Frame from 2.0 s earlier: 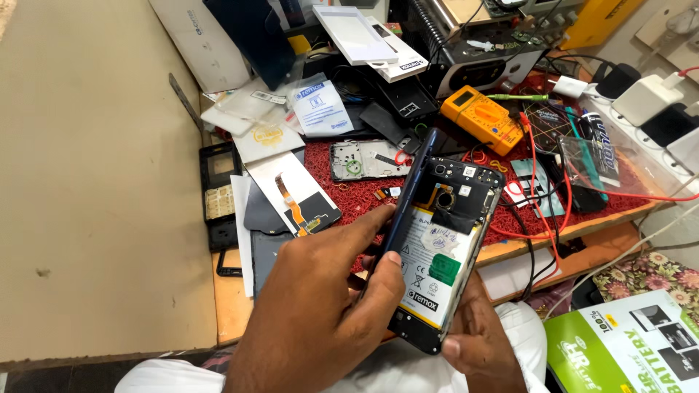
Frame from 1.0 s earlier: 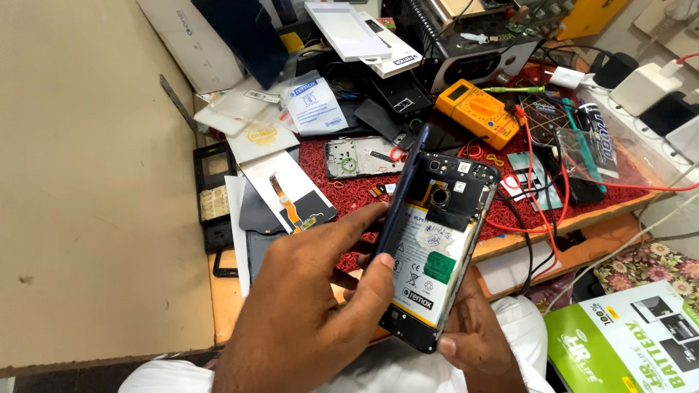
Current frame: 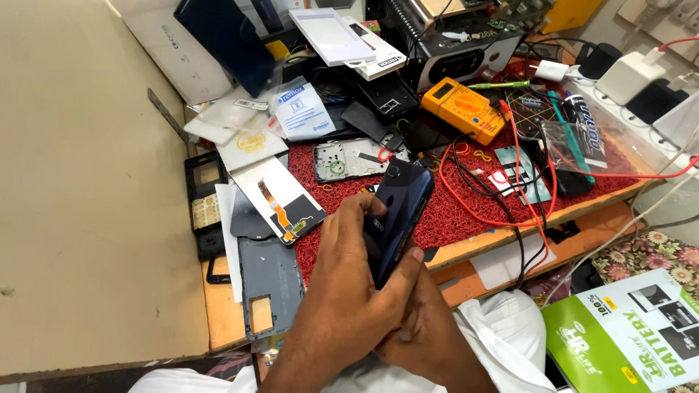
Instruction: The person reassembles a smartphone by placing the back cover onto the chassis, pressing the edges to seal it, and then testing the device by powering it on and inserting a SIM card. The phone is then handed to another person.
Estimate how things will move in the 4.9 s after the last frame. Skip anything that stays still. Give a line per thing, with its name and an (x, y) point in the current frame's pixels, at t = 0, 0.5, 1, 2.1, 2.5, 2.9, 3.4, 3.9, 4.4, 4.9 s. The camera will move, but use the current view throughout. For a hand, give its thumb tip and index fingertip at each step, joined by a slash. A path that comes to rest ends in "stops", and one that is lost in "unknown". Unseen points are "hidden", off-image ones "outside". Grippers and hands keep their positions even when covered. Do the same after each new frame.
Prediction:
smartphone chassis with screen and battery: (411, 227) (408, 244) (402, 250) (399, 256) (398, 264) (388, 266) (400, 245) (401, 241) (397, 222) (391, 210)
dark blue phone back cover: (393, 223) (379, 225) (369, 212) (341, 223) (331, 226) (337, 223) (366, 229) (385, 231) (392, 209) (385, 205)
left hand: (418, 251)/(376, 202) (398, 242)/(375, 206) (391, 233)/(371, 197) (352, 209)/(356, 192) (327, 210)/(342, 192) (357, 223)/(345, 194) (397, 258)/(354, 209) (416, 272)/(365, 215) (397, 234)/(374, 200) (385, 216)/(387, 210)
right hand: (377, 340)/(387, 259) (389, 328)/(397, 231) (410, 325)/(397, 237) (434, 325)/(403, 257) (439, 333)/(404, 263) (413, 344)/(389, 261) (389, 322)/(388, 246) (380, 326)/(380, 293) (366, 295)/(383, 235) (355, 299)/(400, 209)

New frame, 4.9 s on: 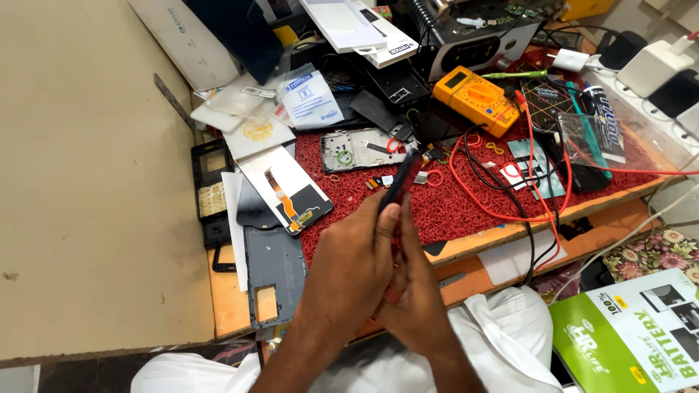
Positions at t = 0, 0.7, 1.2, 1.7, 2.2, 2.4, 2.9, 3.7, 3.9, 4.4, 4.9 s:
smartphone chassis with screen and battery: (400, 202) (365, 203) (371, 206) (426, 183) (406, 190) (392, 198) (387, 213) (381, 224) (380, 222) (388, 223) (397, 220)
dark blue phone back cover: (393, 196) (346, 209) (320, 215) (341, 217) (303, 224) stops
left hand: (394, 208)/(395, 202) (328, 192)/(357, 188) (332, 196)/(360, 197) (351, 177)/(360, 190) (388, 176)/(392, 174) (385, 185)/(388, 178) (389, 203)/(379, 180) (394, 207)/(386, 198) (393, 205)/(385, 196) (402, 205)/(391, 192) (418, 237)/(388, 185)
right hand: (361, 291)/(408, 201) (360, 269)/(408, 200) (382, 258)/(415, 183) (474, 197)/(426, 194) (472, 214)/(408, 191) (449, 201)/(405, 205) (441, 215)/(408, 223) (400, 242)/(391, 243) (418, 249)/(397, 237) (432, 257)/(409, 240) (434, 264)/(431, 231)

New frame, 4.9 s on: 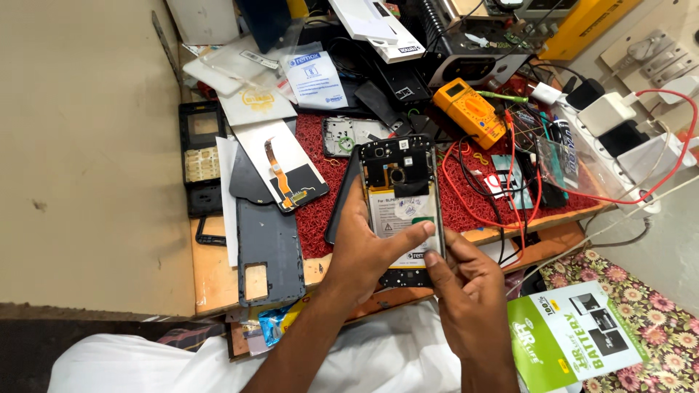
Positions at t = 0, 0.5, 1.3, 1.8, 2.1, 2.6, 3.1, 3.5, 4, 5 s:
smartphone chassis with screen and battery: (402, 211) (397, 218) (414, 240) (429, 241) (474, 266) (460, 223) (439, 208) (430, 214) (423, 208) (401, 210)
dark blue phone back cover: (345, 196) (345, 196) (345, 196) (345, 196) (345, 196) (373, 197) (377, 206) (374, 220) (391, 210) (392, 204)
left hand: (429, 228)/(401, 175) (425, 227)/(404, 193) (443, 264)/(411, 204) (456, 251)/(419, 209) (479, 265)/(460, 229) (380, 195)/(353, 188) (372, 188)/(353, 191) (372, 192)/(363, 193) (350, 172)/(363, 181) (382, 202)/(369, 149)
right hand: (429, 256)/(427, 226) (430, 264)/(418, 230) (441, 232)/(443, 231) (464, 276)/(460, 255) (537, 272)/(479, 263) (507, 234)/(456, 216) (478, 211)/(425, 203) (469, 216)/(423, 211) (458, 217)/(405, 219) (415, 262)/(416, 209)

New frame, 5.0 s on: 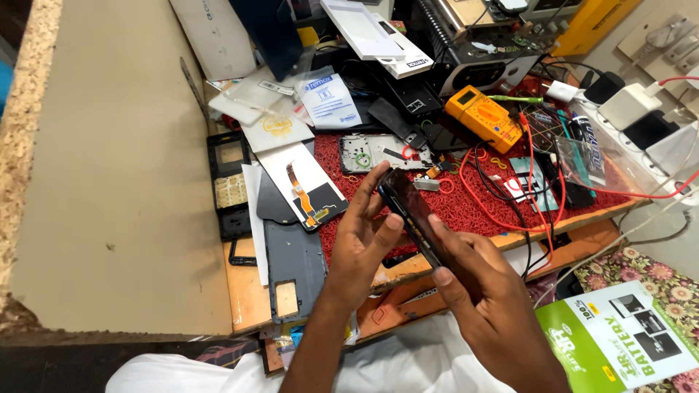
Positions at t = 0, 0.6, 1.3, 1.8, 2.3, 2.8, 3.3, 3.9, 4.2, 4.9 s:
smartphone chassis with screen and battery: (421, 222) (434, 208) (441, 225) (446, 231) (461, 217) (444, 243) (435, 238) (432, 240) (436, 241) (433, 249)
dark blue phone back cover: (407, 224) (413, 220) (423, 233) (429, 240) (428, 234) (422, 257) (408, 249) (407, 248) (411, 252) hidden
left hand: (401, 216)/(385, 165) (394, 209)/(380, 165) (407, 220)/(384, 170) (412, 232)/(387, 173) (403, 228)/(380, 173) (402, 233)/(384, 182) (391, 232)/(377, 184) (387, 238)/(386, 177) (391, 234)/(398, 176) (377, 210)/(374, 191)
right hand: (438, 273)/(435, 220) (449, 250)/(446, 202) (443, 276)/(445, 214) (451, 282)/(450, 222) (471, 256)/(469, 211) (449, 280)/(449, 235) (440, 289)/(439, 237) (433, 313)/(430, 243) (433, 314)/(431, 246) (498, 293)/(515, 221)

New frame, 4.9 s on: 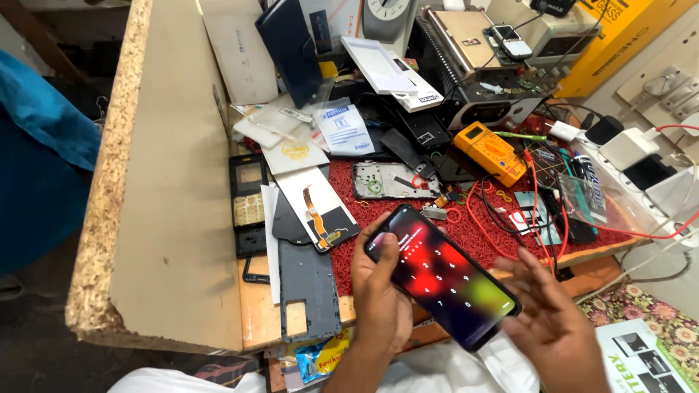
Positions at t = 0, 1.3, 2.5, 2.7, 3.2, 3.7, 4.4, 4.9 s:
smartphone chassis with screen and battery: (441, 276) (446, 232) (446, 236) (447, 239) (444, 242) (442, 245) (484, 246) (460, 258)
dark blue phone back cover: hidden (446, 225) (446, 231) (447, 235) (444, 238) (443, 239) (479, 226) (462, 244)
left hand: (389, 236)/(386, 218) (408, 218)/(417, 210) (428, 238)/(427, 220) (428, 241)/(428, 223) (426, 241)/(430, 225) (426, 239)/(429, 224) (438, 256)/(437, 244) (450, 251)/(450, 231)
right hand: (504, 323)/(520, 253) (497, 257)/(484, 234) (459, 246)/(454, 225) (479, 259)/(471, 231) (494, 263)/(481, 236) (489, 267)/(482, 241) (532, 250)/(534, 222) (488, 264)/(476, 232)

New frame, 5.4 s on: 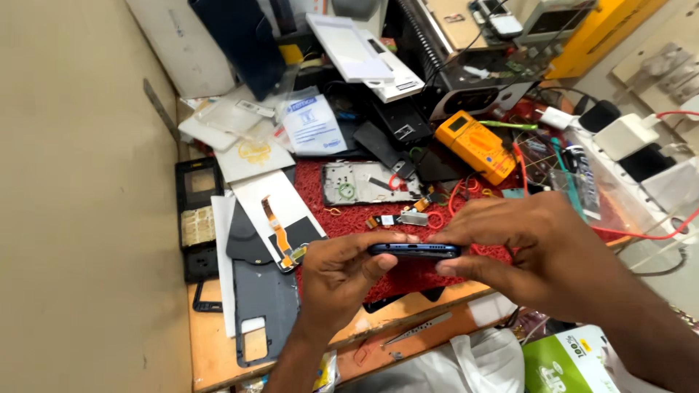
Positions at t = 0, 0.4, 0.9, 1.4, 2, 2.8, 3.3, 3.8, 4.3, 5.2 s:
smartphone chassis with screen and battery: (414, 253) (385, 254) (402, 261) (431, 271) (429, 273) (430, 269) (438, 277) (476, 291) (466, 292) (412, 275)
dark blue phone back cover: (414, 249) (385, 249) (402, 259) (431, 268) (429, 270) (430, 267) (438, 276) (476, 288) (466, 289) (413, 272)
left hand: (392, 260)/(400, 239) (364, 255)/(375, 237) (329, 260)/(347, 235) (422, 276)/(417, 262) (421, 275)/(421, 270) (419, 273)/(421, 260) (424, 290)/(428, 266) (467, 313)/(472, 279) (438, 297)/(456, 273) (392, 287)/(396, 261)
right hand: (447, 278)/(438, 248) (415, 277)/(411, 249) (454, 286)/(455, 269) (457, 295)/(446, 267) (460, 293)/(456, 275) (438, 281)/(443, 262) (442, 292)/(444, 266) (483, 294)/(485, 270) (458, 305)/(469, 283) (450, 290)/(444, 267)

